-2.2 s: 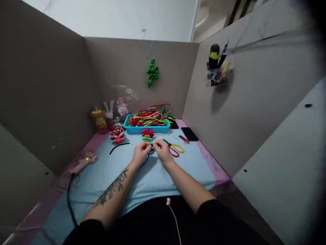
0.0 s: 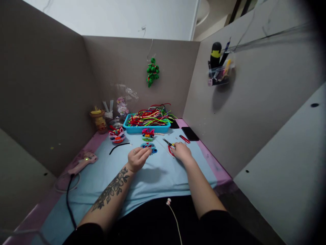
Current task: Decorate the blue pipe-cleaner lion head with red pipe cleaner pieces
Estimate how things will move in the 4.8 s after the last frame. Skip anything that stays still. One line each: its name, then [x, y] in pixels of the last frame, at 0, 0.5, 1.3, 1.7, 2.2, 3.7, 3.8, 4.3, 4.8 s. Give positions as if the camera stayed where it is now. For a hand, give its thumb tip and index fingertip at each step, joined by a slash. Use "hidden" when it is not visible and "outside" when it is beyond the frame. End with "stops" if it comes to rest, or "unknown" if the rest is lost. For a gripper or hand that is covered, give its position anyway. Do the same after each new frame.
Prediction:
red and yellow handled scissors: [171, 146] [173, 147] [162, 152] [159, 155] [158, 154] [174, 148] stops
long blue pipe cleaner: hidden hidden [135, 166] hidden hidden [120, 159] stops
left hand: [148, 153]/[151, 151] [148, 152]/[151, 151] [142, 141]/[142, 141] [148, 144]/[147, 144] [150, 148]/[147, 147] [147, 147]/[148, 146] [150, 149]/[151, 147] [149, 147]/[149, 150] [151, 145]/[149, 151]
right hand: [172, 148]/[173, 148] [174, 150]/[177, 149] [157, 152]/[162, 152] [155, 158]/[159, 156] [155, 158]/[159, 157] [154, 148]/[153, 146] [152, 149]/[151, 145] [151, 150]/[149, 145] [151, 148]/[149, 147]

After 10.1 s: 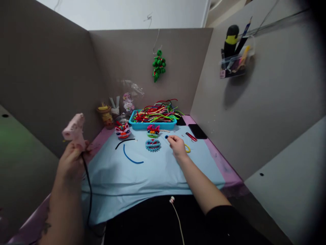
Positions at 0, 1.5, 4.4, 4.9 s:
pink hot glue gun: hidden [141, 150] [164, 162] [147, 157]
small blue pipe-cleaner coil: [167, 137] [164, 138] [179, 146] [168, 137]
right hand: [168, 138]/[168, 139] [166, 139]/[167, 140] [178, 147]/[176, 148] [170, 137]/[170, 138]

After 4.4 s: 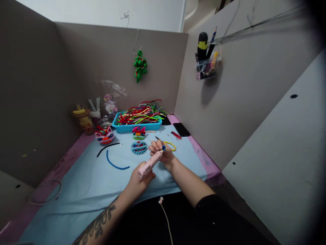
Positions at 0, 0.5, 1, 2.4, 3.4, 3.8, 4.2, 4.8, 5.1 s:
pink hot glue gun: [150, 165] [132, 162] [78, 161] [76, 166] stops
small blue pipe-cleaner coil: [164, 148] [153, 138] [148, 143] [144, 144] hidden hidden hidden hidden hidden
left hand: [154, 173]/[152, 171] [131, 170]/[129, 157] [79, 162]/[70, 167] [138, 154]/[135, 140] stops
right hand: [162, 149]/[162, 150] [155, 139]/[156, 140] [151, 143]/[151, 145] [146, 145]/[146, 146] [147, 145]/[144, 145] [146, 147]/[143, 148] [146, 146]/[143, 147] [150, 146]/[148, 140] [149, 143]/[150, 141]

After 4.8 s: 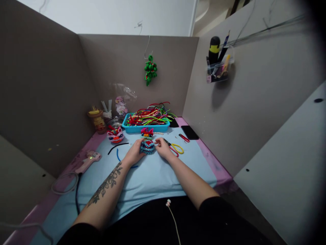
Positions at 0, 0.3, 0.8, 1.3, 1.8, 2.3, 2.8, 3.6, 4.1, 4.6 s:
left hand: [144, 153]/[145, 139] [145, 154]/[143, 139] [140, 149]/[141, 145] [139, 150]/[141, 148] [139, 147]/[140, 145] [141, 149]/[145, 148] [133, 141]/[134, 140] unknown
right hand: [157, 147]/[155, 141] [157, 144]/[158, 142] [155, 144]/[154, 144] [155, 145]/[153, 145] [156, 146]/[152, 145] [151, 149]/[148, 149] [162, 138]/[163, 141] [164, 132]/[164, 137] [165, 135]/[164, 138] [166, 135]/[164, 138]

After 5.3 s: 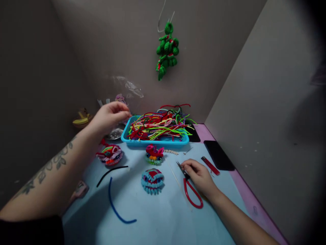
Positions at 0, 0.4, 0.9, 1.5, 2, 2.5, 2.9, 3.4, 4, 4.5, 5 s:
left hand: [129, 114]/[128, 111] [158, 182]/[156, 175] [153, 212]/[154, 203] [156, 209]/[158, 203] [152, 198]/[154, 200] [154, 207]/[151, 202] [155, 204]/[153, 204] [155, 202]/[154, 206] [154, 225]/[149, 222] [154, 210]/[151, 210] [155, 211]/[154, 207]
right hand: [184, 165]/[181, 167] [178, 184]/[173, 184] [156, 211]/[150, 208] [158, 209]/[153, 206] [160, 205]/[156, 203] [156, 207]/[151, 204] [157, 209]/[151, 207] [158, 206]/[153, 207] [177, 194]/[173, 196] [161, 208]/[156, 204] [158, 215]/[155, 216]

